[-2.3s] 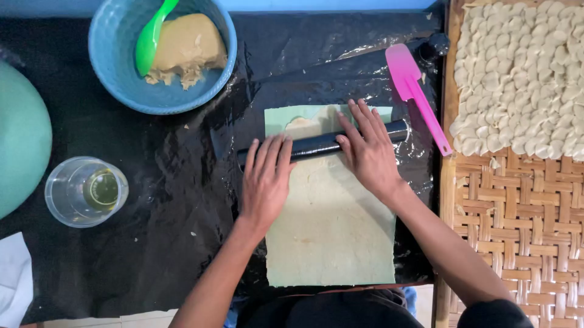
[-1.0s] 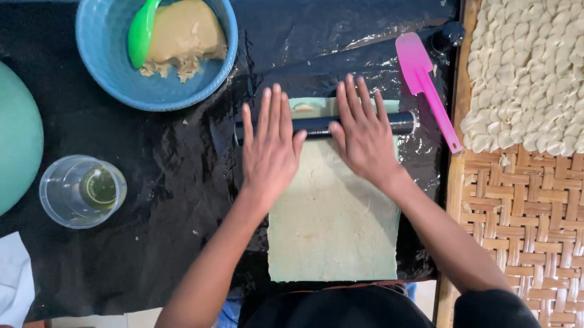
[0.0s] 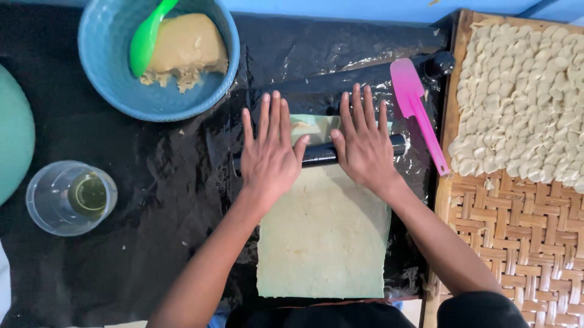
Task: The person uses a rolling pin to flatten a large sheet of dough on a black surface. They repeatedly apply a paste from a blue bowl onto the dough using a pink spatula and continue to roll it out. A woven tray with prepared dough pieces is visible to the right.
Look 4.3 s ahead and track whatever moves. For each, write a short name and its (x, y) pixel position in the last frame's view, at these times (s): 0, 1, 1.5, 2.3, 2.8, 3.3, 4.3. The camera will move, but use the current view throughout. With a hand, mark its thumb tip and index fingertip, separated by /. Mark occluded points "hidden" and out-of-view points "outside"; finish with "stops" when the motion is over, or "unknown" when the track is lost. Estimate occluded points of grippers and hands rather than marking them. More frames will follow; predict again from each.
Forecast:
black rolling pin: (319, 155) (323, 173) (322, 153) (324, 100) (324, 80) (326, 73) (327, 76)
left hand: (307, 137)/(280, 100) (313, 196)/(293, 158) (300, 174)/(284, 137) (305, 65)/(295, 36) (291, 82)/(283, 60) (290, 68)/(276, 68) (298, 96)/(287, 67)
right hand: (335, 131)/(346, 95) (334, 196)/(350, 158) (328, 148)/(348, 112) (321, 56)/(338, 24) (347, 52)/(349, 51) (312, 92)/(313, 87) (331, 123)/(331, 117)

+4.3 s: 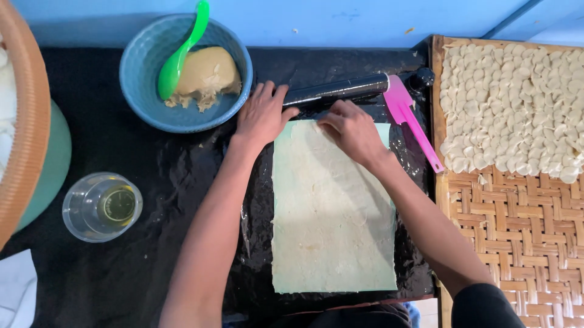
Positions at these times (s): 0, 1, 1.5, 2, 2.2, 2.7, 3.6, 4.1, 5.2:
black rolling pin: (317, 93) (328, 132) (330, 128) (327, 113) (324, 107) (326, 97) stops
left hand: (295, 111)/(284, 89) (313, 143)/(303, 112) (317, 131)/(302, 100) (319, 94)/(304, 70) (319, 95)/(305, 60) (301, 87)/(297, 86) (298, 80)/(291, 83) stops
right hand: (324, 129)/(323, 124) (343, 131)/(350, 105) (340, 125)/(347, 95) (339, 87)/(346, 65) (338, 74)/(349, 52) (352, 90)/(355, 95) (324, 120)/(322, 113) (322, 112)/(321, 110) (298, 120)/(296, 114)

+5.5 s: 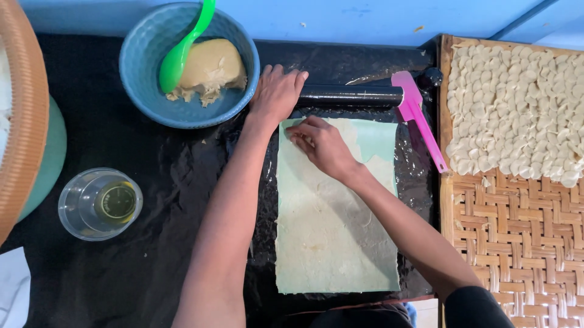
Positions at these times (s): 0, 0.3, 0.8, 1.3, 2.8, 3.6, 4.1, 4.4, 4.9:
black rolling pin: (329, 95) (330, 95) (329, 94) (343, 57) (282, 147) (289, 158) (286, 140) (285, 147) (284, 121)
left hand: (304, 73)/(296, 79) (306, 73)/(298, 80) (311, 109)/(299, 84) (314, 96)/(291, 86) (259, 176)/(243, 152) (280, 188)/(275, 157) (283, 136)/(260, 107) (286, 156)/(259, 121) (267, 136)/(259, 111)
right hand: (294, 139)/(289, 131) (291, 145)/(293, 137) (303, 140)/(304, 137) (303, 137)/(301, 132) (370, 120)/(360, 108) (314, 159)/(317, 124) (310, 114)/(314, 84) (310, 131)/(314, 99) (311, 63)/(321, 49)

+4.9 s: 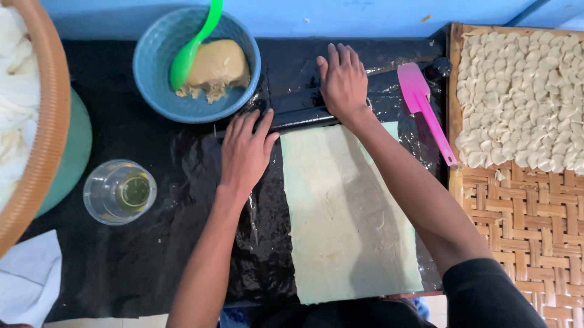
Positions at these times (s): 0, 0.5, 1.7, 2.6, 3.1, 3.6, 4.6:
black rolling pin: (294, 119) (295, 123) (282, 125) (283, 127) (290, 121) stops
pink spatula: (424, 107) (424, 107) (262, 73) (257, 88) (282, 79) (351, 154) (423, 105)
left hand: (277, 134)/(269, 110) (271, 126)/(255, 120) (253, 125)/(230, 111) (257, 127)/(236, 111) (253, 125)/(225, 119) (247, 124)/(230, 117) (269, 153)/(255, 128)
right hand: (321, 62)/(331, 48) (313, 70)/(323, 58) (255, 90)/(231, 73) (240, 95)/(240, 92) (266, 75)/(268, 79) (341, 160)/(336, 145) (413, 123)/(431, 93)

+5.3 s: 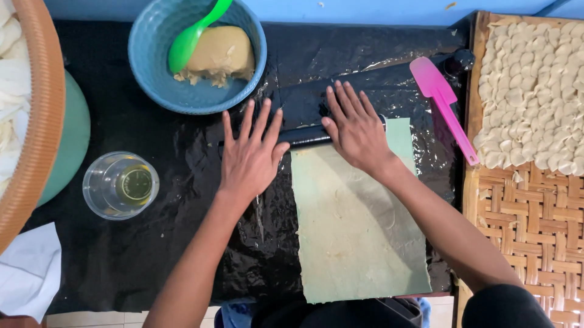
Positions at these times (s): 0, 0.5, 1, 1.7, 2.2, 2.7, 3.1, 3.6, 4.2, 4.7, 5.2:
black rolling pin: (303, 137) (301, 154) (306, 173) (303, 135) (303, 121) (309, 138) (310, 157) (318, 177) (322, 127) (320, 136) (325, 178)
green sheet with flattened dough: (357, 209) (357, 209) (357, 209) (357, 209) (357, 209) (357, 209) (357, 209) (358, 207) (358, 188) (355, 204) (355, 204)
left hand: (287, 145)/(279, 112) (286, 182)/(280, 147) (284, 188)/(280, 164) (287, 120)/(266, 96) (281, 141)/(279, 112) (289, 143)/(269, 108) (289, 182)/(277, 145) (282, 196)/(282, 166) (284, 148)/(282, 117) (294, 138)/(273, 101) (294, 216)/(286, 184)
right hand: (326, 120)/(331, 87) (330, 168)/(338, 130) (342, 190)/(339, 164) (324, 114)/(329, 85) (332, 75)/(340, 57) (327, 117)/(335, 84) (332, 164)/(345, 129) outside/(325, 251) (352, 274)/(342, 187) (337, 111)/(351, 75) (349, 200)/(356, 162)

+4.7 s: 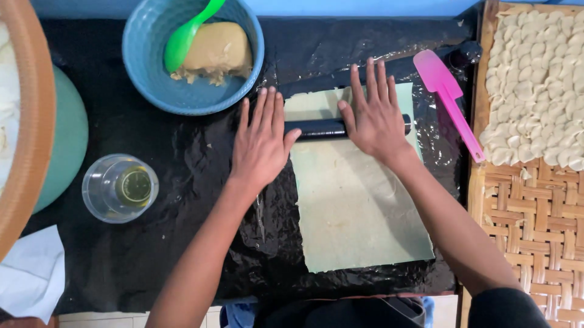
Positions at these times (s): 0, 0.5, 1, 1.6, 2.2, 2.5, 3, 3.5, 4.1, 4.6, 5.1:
black rolling pin: (324, 129) (328, 173) (316, 195) (236, 148) (245, 128) stops
pink spatula: (446, 98) (446, 98) (446, 98) (446, 98) (446, 98) (446, 98) (446, 98) (446, 98) (446, 98) (446, 98) (459, 92)
green plastic spoon: (188, 32) (188, 32) (188, 32) (188, 32) (201, 41) (205, 63) (190, 79) (193, 75) (216, 14) (203, 19) (203, 19)
left hand: (298, 131)/(277, 95) (298, 210)/(290, 179) (305, 216)/(296, 191) (228, 167)/(197, 156) (224, 130)/(187, 112) (223, 129)/(188, 112) (222, 131)/(189, 114) (224, 134)/(196, 118) (226, 129)/(195, 118) stops
right hand: (342, 103)/(356, 66) (353, 194)/(361, 156) (422, 130)/(422, 107) (349, 107)/(355, 72) (223, 37)/(220, 26) (231, 78)/(232, 58) (212, 100)/(186, 51) (215, 107)/(190, 53) (228, 18)/outside (365, 43)/(376, 18) (465, 105)/(472, 82)

